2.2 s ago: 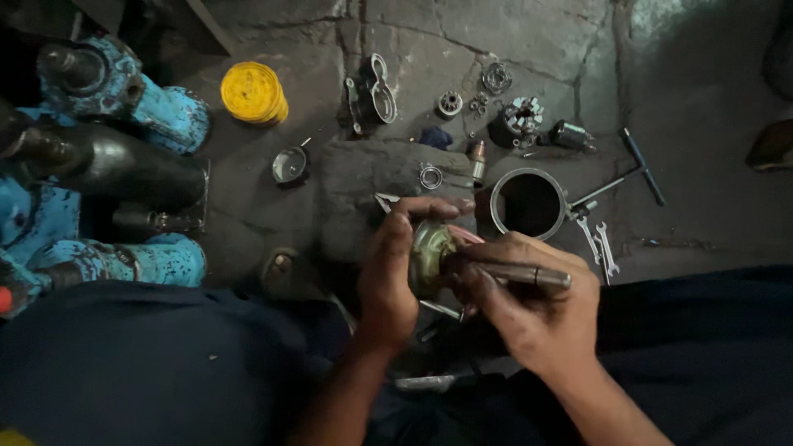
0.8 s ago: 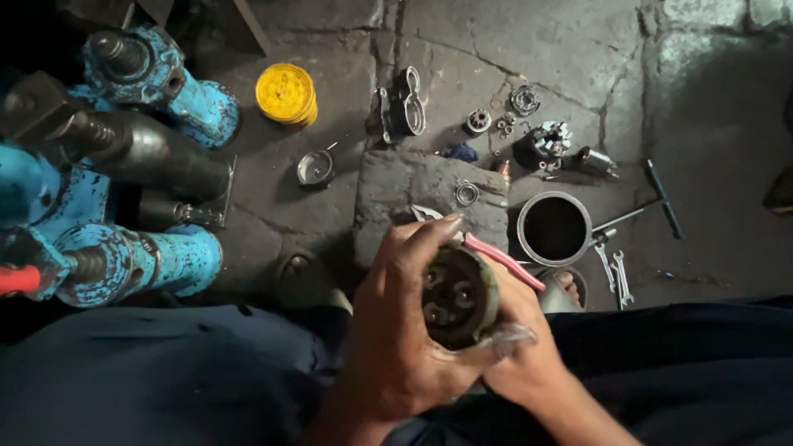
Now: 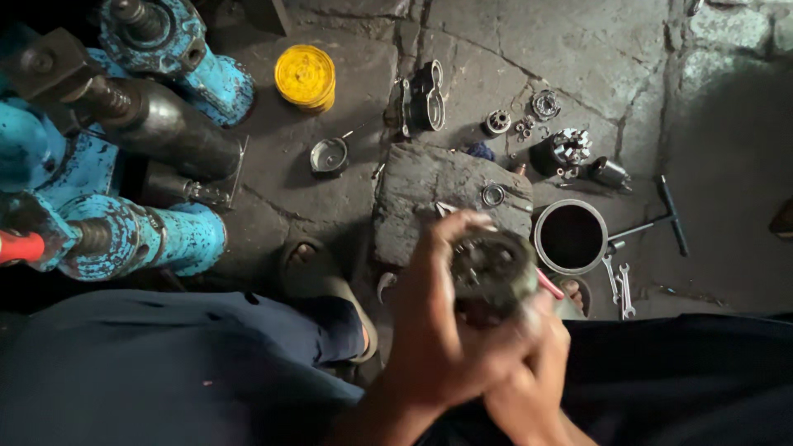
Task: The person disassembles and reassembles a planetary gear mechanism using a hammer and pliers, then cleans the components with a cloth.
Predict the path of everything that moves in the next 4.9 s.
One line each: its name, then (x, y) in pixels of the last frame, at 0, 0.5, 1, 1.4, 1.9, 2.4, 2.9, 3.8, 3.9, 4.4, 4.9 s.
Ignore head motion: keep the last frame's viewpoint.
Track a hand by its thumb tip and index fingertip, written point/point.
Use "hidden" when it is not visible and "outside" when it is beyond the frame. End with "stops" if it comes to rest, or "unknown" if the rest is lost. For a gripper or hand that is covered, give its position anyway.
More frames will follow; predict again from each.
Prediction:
yellowish ring gear housing: (493, 274) (427, 217) (481, 222) (472, 232) (434, 223) (436, 219) (474, 234) (490, 245) (469, 236) (426, 214) (607, 300)
splined steel shaft with planet carrier: (486, 273) (455, 252) (483, 253) (479, 254) (463, 242) (476, 247) (544, 237) (489, 246) (468, 237) (460, 255) (689, 320)
left hand: (536, 301)/(480, 229) (445, 199)/(442, 181) (463, 209)/(484, 190) (450, 210)/(474, 197) (400, 191)/(438, 187) (382, 191)/(441, 183) (450, 219)/(464, 183) (459, 237)/(482, 201) (436, 228)/(458, 189) (366, 214)/(420, 204) (553, 286)/(603, 294)
right hand: (489, 318)/(487, 303) (454, 269)/(460, 249) (484, 265)/(488, 254) (473, 262)/(477, 257) (530, 282)/(530, 252) (512, 283)/(516, 246) (589, 252)/(589, 228) (487, 268)/(476, 259) (498, 257)/(484, 246) (473, 288)/(471, 253) (737, 328)/(728, 332)

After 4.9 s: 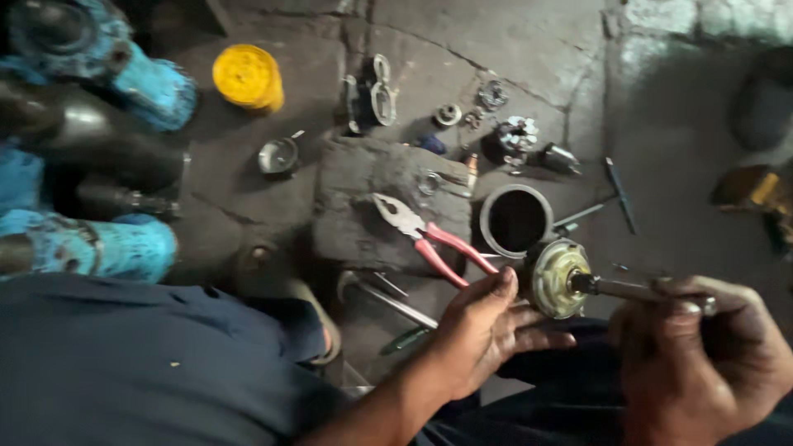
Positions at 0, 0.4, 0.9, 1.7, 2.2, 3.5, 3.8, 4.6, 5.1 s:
yellowish ring gear housing: (558, 278) (561, 310) (530, 239) (513, 222) (451, 169) (425, 187) (424, 186) (431, 189) (433, 189)
splined steel shaft with planet carrier: (632, 291) (603, 317) (562, 244) (619, 232) (488, 196) (472, 202) (497, 199) (500, 204) (506, 200)
left hand: (509, 268)/(560, 273) (525, 279)/(555, 274) (526, 280)/(520, 260) (458, 215)/(498, 177) (497, 171)/(480, 164) (439, 133)/(450, 163) (423, 117)/(454, 159) (422, 117)/(466, 163) (429, 117)/(468, 158)
right hand: (675, 296)/(668, 301) (613, 326)/(623, 308) (567, 242)/(569, 235) (679, 227)/(669, 220) (486, 232)/(492, 212) (489, 227)/(482, 188) (518, 215)/(533, 189) (543, 209)/(553, 185) (555, 212)/(566, 197)

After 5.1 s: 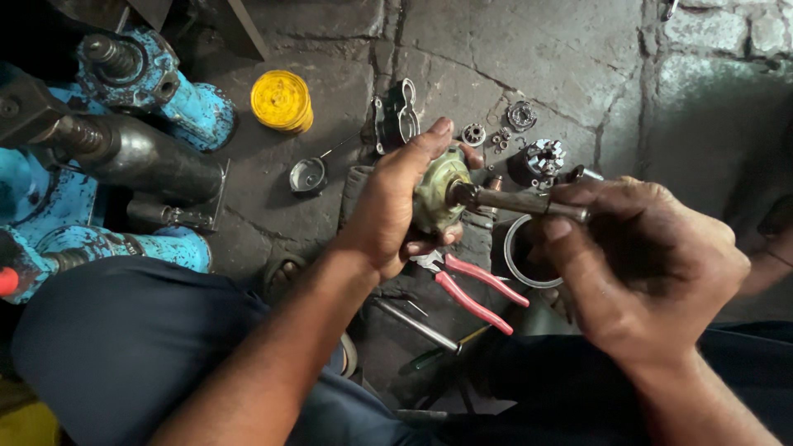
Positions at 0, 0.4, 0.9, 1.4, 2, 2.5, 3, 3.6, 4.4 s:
yellowish ring gear housing: (440, 192) (438, 188) (441, 195) (439, 197) (447, 204) (442, 205) (444, 200) (444, 196) (495, 230)
splined steel shaft with planet carrier: (511, 202) (505, 198) (507, 207) (506, 223) (519, 217) (502, 230) (513, 214) (511, 203) (487, 229)
left hand: (436, 121)/(475, 162) (431, 123)/(467, 152) (434, 136)/(472, 165) (426, 135)/(471, 163) (439, 141)/(482, 167) (429, 143)/(472, 168) (437, 140)/(475, 167) (438, 139)/(468, 160) (543, 313)/(489, 141)
right hand: (559, 215)/(571, 199) (558, 212)/(570, 193) (562, 222)/(574, 206) (554, 251)/(563, 228) (561, 233)/(597, 229) (545, 250)/(558, 241) (554, 226)/(573, 210) (577, 207)/(585, 197) (500, 281)/(497, 221)

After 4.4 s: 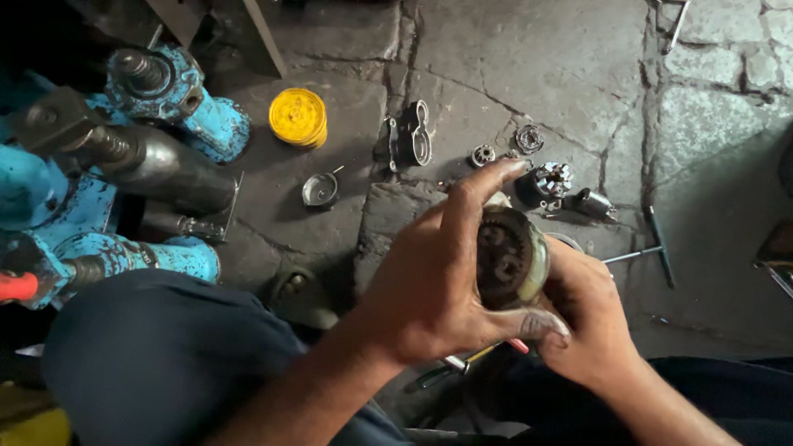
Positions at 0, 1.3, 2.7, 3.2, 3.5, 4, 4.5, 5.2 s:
yellowish ring gear housing: (511, 256) (440, 220) (448, 218) (446, 218) (449, 220) (448, 221) (443, 225) (425, 220)
splined steel shaft with planet carrier: (499, 254) (505, 268) (529, 227) (526, 235) (530, 242) (524, 253) (507, 250) (477, 232)
left hand: (558, 338)/(504, 172) (430, 164)/(454, 193) (453, 166)/(457, 206) (452, 165)/(455, 198) (450, 167)/(461, 194) (444, 176)/(443, 191) (407, 166)/(468, 192) (396, 177)/(439, 194)
right hand: (514, 305)/(509, 246) (554, 299)/(567, 276) (576, 242)/(591, 232) (576, 260)/(596, 251) (583, 267)/(608, 259) (568, 278)/(596, 257) (559, 269)/(576, 246) (521, 245)/(533, 222)

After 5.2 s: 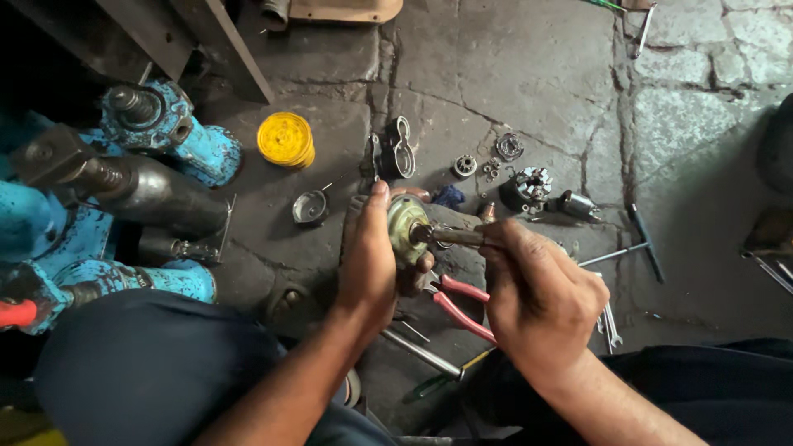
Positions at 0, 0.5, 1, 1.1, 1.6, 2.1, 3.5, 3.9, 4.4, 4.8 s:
yellowish ring gear housing: (408, 228) (398, 224) (438, 233) (435, 228) (410, 206) (398, 194) (403, 186) (404, 197) (432, 224) (463, 246)
splined steel shaft with planet carrier: (454, 235) (448, 238) (485, 249) (479, 241) (457, 204) (440, 198) (439, 188) (451, 208) (478, 218) (415, 229)
red-handled pliers: (447, 294) (447, 294) (447, 294) (447, 294) (476, 291) hidden (499, 297) (433, 290) stops
left hand: (377, 188)/(420, 202) (368, 185)/(408, 192) (413, 190)/(453, 202) (409, 187)/(455, 202) (386, 168)/(428, 170) (377, 157)/(403, 155) (379, 147)/(405, 147) (364, 157)/(418, 148) (390, 170)/(455, 173) (377, 179)/(428, 198)
right hand: (497, 245)/(505, 222) (484, 249)/(485, 224) (584, 184)/(490, 178) (524, 197)/(496, 197) (496, 323)/(505, 295) (490, 306)/(525, 282) (474, 312)/(504, 288) (447, 290)/(480, 227) (418, 265)/(518, 151) (441, 307)/(579, 175)

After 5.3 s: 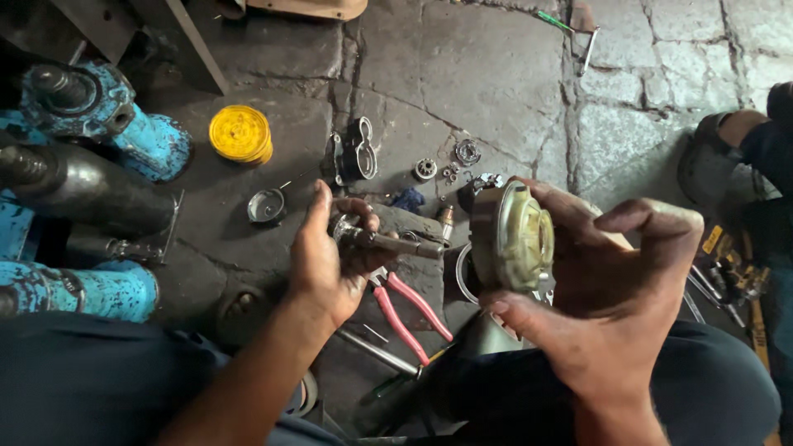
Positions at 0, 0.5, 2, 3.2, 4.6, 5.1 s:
yellowish ring gear housing: (513, 243) (529, 206) (343, 233) (341, 250) stops
splined steel shaft with planet carrier: (387, 243) (393, 223) (299, 200) (396, 227) (385, 263) (380, 264)
left hand: (317, 187)/(360, 209) (325, 186)/(358, 180) (264, 208)/(256, 158) (384, 251)/(392, 223) (388, 248)/(400, 246) (389, 242)/(392, 241)
right hand: (505, 303)/(615, 234) (543, 234)/(593, 180) (366, 253)/(395, 168) (406, 247)/(390, 233) (430, 281)/(392, 224) (428, 287)/(392, 220)

